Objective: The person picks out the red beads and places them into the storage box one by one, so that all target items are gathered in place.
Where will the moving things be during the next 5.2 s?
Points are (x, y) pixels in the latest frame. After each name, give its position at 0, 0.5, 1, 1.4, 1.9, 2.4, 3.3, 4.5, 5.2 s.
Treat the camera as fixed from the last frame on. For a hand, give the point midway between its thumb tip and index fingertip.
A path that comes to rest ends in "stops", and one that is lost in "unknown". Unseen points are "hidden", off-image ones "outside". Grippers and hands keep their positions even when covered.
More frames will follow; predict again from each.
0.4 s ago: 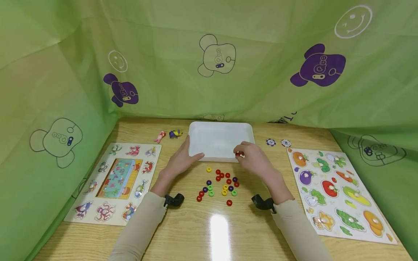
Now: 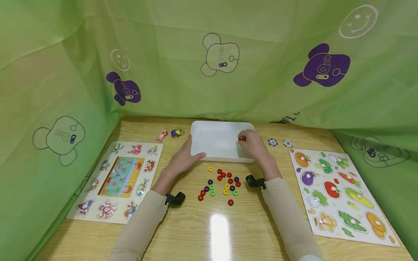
red bead: (229, 175) (229, 175) (229, 175) (229, 175) (229, 175) (236, 151) (239, 147) stops
red bead: (223, 175) (223, 175) (223, 175) (223, 175) (223, 175) (223, 175) (223, 175) (223, 175) (231, 150)
right hand: (243, 141) (241, 141) (238, 146) (232, 170) (231, 176) (237, 153) (241, 147) (224, 180) (231, 153)

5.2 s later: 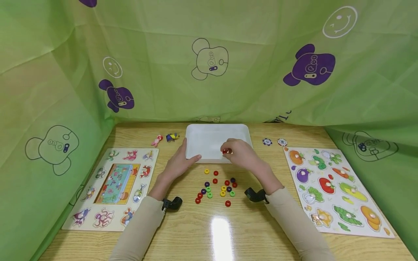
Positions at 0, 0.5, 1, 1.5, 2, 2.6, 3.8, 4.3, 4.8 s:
red bead: (225, 152) (225, 140) (225, 141) stops
red bead: (216, 173) (216, 173) (216, 173) (216, 173) (215, 175) (219, 167) (225, 148) stops
right hand: (226, 154) (226, 141) (225, 141) (219, 156) (219, 177) (221, 170) (227, 147) (218, 167) (216, 186)

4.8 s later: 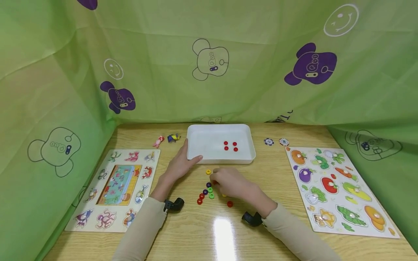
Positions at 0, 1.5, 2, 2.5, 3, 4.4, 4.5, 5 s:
red bead: (215, 181) (219, 141) stops
red bead: (228, 183) (228, 183) (228, 183) (228, 183) (228, 183) (223, 153) (222, 151) (220, 146)
right hand: (218, 186) (221, 141) (221, 141) (220, 151) (228, 179) (225, 156) (224, 153) (223, 148)

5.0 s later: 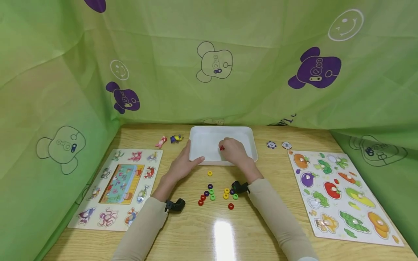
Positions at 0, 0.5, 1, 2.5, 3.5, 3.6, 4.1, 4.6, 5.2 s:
red bead: (239, 190) (239, 190) (239, 190) (238, 165) (233, 147) stops
right hand: (225, 150) (226, 149) (230, 161) (240, 168) (236, 149) (236, 149) (229, 155) (207, 187) (203, 199)

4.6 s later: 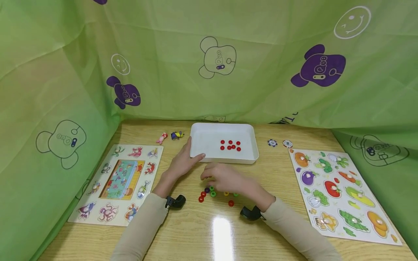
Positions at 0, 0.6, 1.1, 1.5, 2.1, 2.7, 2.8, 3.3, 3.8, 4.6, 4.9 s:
red bead: (203, 194) (202, 194) (201, 191) (209, 159) (216, 141) stops
red bead: (201, 199) (201, 199) (201, 199) (201, 199) (201, 199) (201, 199) (201, 199) (201, 199) (200, 201) (203, 188) (213, 168)
right hand: (208, 184) (204, 196) (203, 194) (210, 163) (218, 142) (220, 147) (220, 149) (210, 173) (203, 204) (206, 193) (215, 172)

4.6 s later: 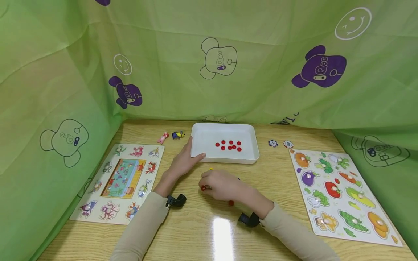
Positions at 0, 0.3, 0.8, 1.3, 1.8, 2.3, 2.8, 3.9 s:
red bead: (204, 188) (214, 168) (220, 147) stops
red bead: (231, 203) (231, 203) (231, 203) (231, 203) (231, 203) (231, 203) (232, 205) (229, 154)
right hand: (206, 192) (216, 172) (222, 149) (222, 148) (226, 158) (230, 186) (236, 208) (230, 157)

